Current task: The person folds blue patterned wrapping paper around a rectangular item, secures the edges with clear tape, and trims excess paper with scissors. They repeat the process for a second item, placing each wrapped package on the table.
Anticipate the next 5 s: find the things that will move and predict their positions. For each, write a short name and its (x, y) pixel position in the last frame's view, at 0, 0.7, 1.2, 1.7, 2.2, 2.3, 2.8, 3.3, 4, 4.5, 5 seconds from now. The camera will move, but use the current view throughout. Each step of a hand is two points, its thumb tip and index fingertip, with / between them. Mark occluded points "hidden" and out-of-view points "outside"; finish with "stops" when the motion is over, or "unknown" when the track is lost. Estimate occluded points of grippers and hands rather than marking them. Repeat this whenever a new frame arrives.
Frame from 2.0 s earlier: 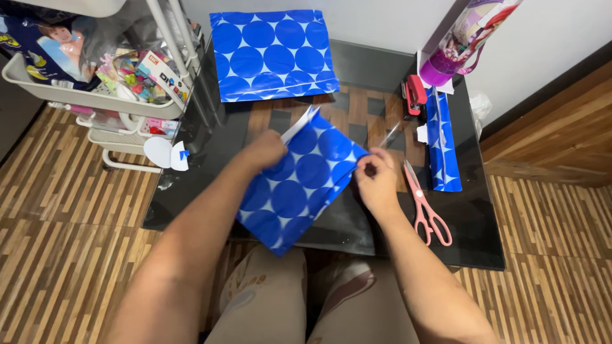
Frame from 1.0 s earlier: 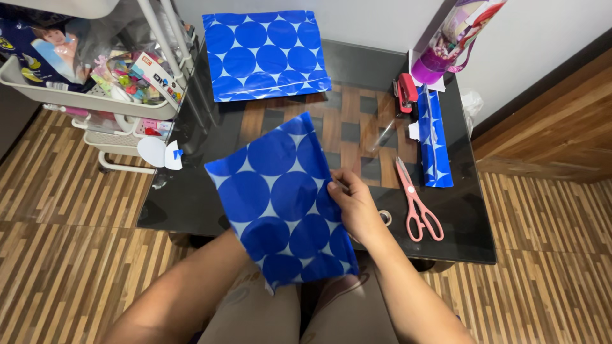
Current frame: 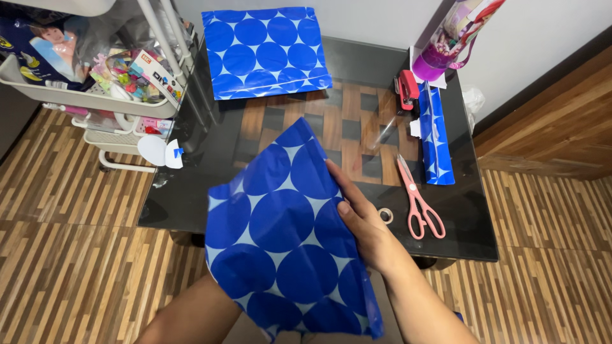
blue circle-patterned paper bag: (289, 234) (315, 157) (345, 152) (346, 160) (344, 152) (344, 152) (336, 139) (365, 154) (356, 163) (352, 170) (349, 170)
left hand: (292, 214)/(303, 214) (342, 161)/(349, 158) (306, 154)/(307, 144) (290, 151)/(285, 147) (273, 143)/(290, 117) (274, 143)/(292, 112) (276, 147)/(289, 103) (291, 169)/(303, 119) (289, 171)/(303, 121) (294, 170)/(294, 159) (285, 174)/(285, 152)
right hand: (340, 204)/(329, 168) (309, 220)/(373, 139) (397, 145)/(395, 124) (395, 173)/(390, 136) (397, 187)/(393, 125) (397, 182)/(390, 121) (401, 160)/(384, 135) (316, 174)/(317, 148) (307, 180)/(309, 179) (294, 175)/(294, 154) (290, 180)/(293, 149)

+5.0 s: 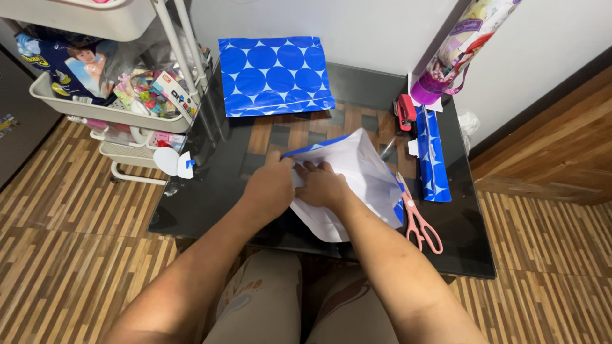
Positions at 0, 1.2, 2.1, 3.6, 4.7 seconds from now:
blue circle-patterned paper bag: (350, 184) (378, 173) (379, 201) (378, 193) (384, 185)
left hand: (289, 185)/(290, 165) (341, 144)/(319, 115) (343, 155)/(337, 138) (333, 141)/(324, 136) (329, 130)/(338, 145)
right hand: (294, 193)/(297, 164) (358, 136)/(358, 120) (374, 163)/(371, 146) (362, 163)/(357, 150) (359, 150)/(356, 143)

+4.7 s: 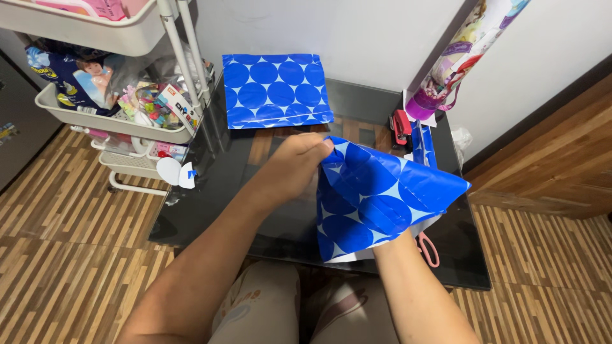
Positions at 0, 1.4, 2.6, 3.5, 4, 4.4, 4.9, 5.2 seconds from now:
blue circle-patterned paper bag: (381, 197) (372, 214) (383, 190) (358, 159) (326, 148) (346, 166) (345, 172) (343, 179)
left hand: (329, 145)/(337, 158) (354, 197)/(354, 159) (333, 159)/(334, 152) (307, 152)/(307, 150) (322, 159)/(320, 153) (327, 166)/(318, 176) (330, 163)/(319, 157) (326, 162)/(323, 158)
right hand: (357, 163)/(353, 157) (371, 179)/(368, 170) (365, 166)/(355, 168) (388, 170)/(413, 148) (331, 161)/(331, 154) (337, 150)/(340, 147) (338, 156)/(339, 151) (338, 155)/(339, 150)

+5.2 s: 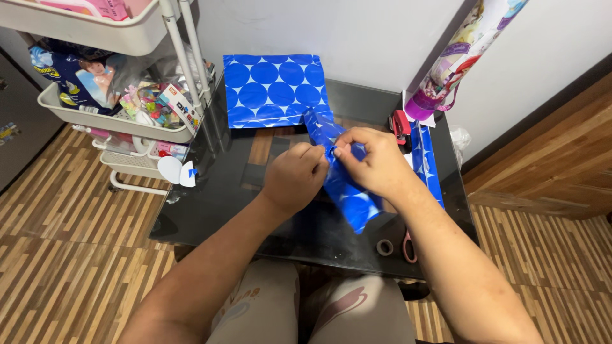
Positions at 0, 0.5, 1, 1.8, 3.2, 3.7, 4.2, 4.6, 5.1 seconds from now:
blue circle-patterned paper bag: (342, 174) (336, 167) (341, 172) (337, 173) (337, 174) (333, 161) (332, 163) (337, 161) (340, 160)
left hand: (325, 157)/(322, 154) (329, 161)/(328, 153) (333, 164)/(336, 155) (332, 163)/(330, 164) (339, 160)/(345, 164) (344, 168)/(336, 175) (343, 170)/(332, 176) (342, 165)/(328, 173) (334, 161)/(325, 170)
right hand: (337, 151)/(339, 146) (338, 156)/(344, 150) (346, 155)/(344, 150) (341, 165)/(347, 154) (354, 173)/(363, 174) (351, 164)/(349, 159) (349, 166)/(350, 167) (347, 167)/(350, 171) (343, 174)/(349, 175)

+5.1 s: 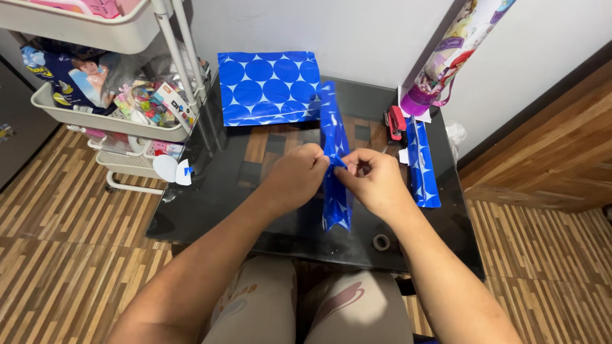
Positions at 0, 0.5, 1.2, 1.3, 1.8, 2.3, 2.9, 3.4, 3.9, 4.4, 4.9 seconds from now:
blue circle-patterned paper bag: (334, 158) (325, 141) (307, 168) (308, 168) stops
small roll of clear tape: (381, 242) (381, 242) (381, 242) (381, 242) (381, 242) (381, 242) (381, 242) (381, 242) (381, 242) (377, 237) (344, 213)
pink scissors: (402, 244) (402, 244) (402, 244) (402, 244) (402, 244) (404, 204) (395, 195) (390, 193) (390, 191) (398, 189) (398, 189)
left hand: (327, 158)/(319, 167) (327, 161)/(313, 164) (276, 193)/(271, 196) (276, 194)/(267, 194) (322, 233)/(322, 220) (339, 255)/(341, 249) (288, 202)/(293, 197) (250, 194)/(238, 170) (228, 201)/(231, 188) (313, 238)/(319, 229) (340, 215)/(342, 218)
right hand: (337, 171)/(343, 173) (328, 179)/(329, 171) (350, 207)/(355, 198) (359, 210)/(363, 201) (379, 221)/(383, 212) (374, 225)/(372, 213) (380, 223)/(380, 214) (385, 219)/(385, 210) (387, 217)/(389, 211) (375, 254)/(377, 241) (343, 233)/(346, 225)

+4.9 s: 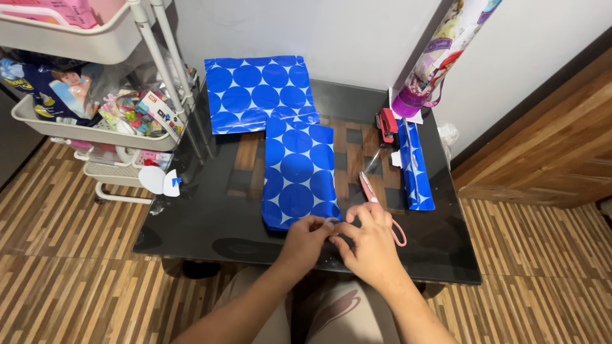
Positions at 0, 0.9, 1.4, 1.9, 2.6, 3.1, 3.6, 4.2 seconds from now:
small roll of clear tape: (331, 226) (325, 209) (339, 198) (363, 201) (380, 206) (380, 197) (388, 203) (387, 202)
left hand: (331, 223)/(333, 225) (319, 207)/(327, 205) (327, 199)/(339, 196) (354, 208)/(360, 199) (374, 201)/(378, 209) (368, 201)/(374, 206) (383, 218)/(389, 197) (382, 214)/(393, 179)
right hand: (334, 242)/(337, 234) (331, 219)/(333, 203) (343, 212)/(351, 202) (365, 215)/(375, 199) (387, 213)/(395, 205) (392, 199)/(394, 194) (406, 211)/(401, 196) (387, 217)/(396, 210)

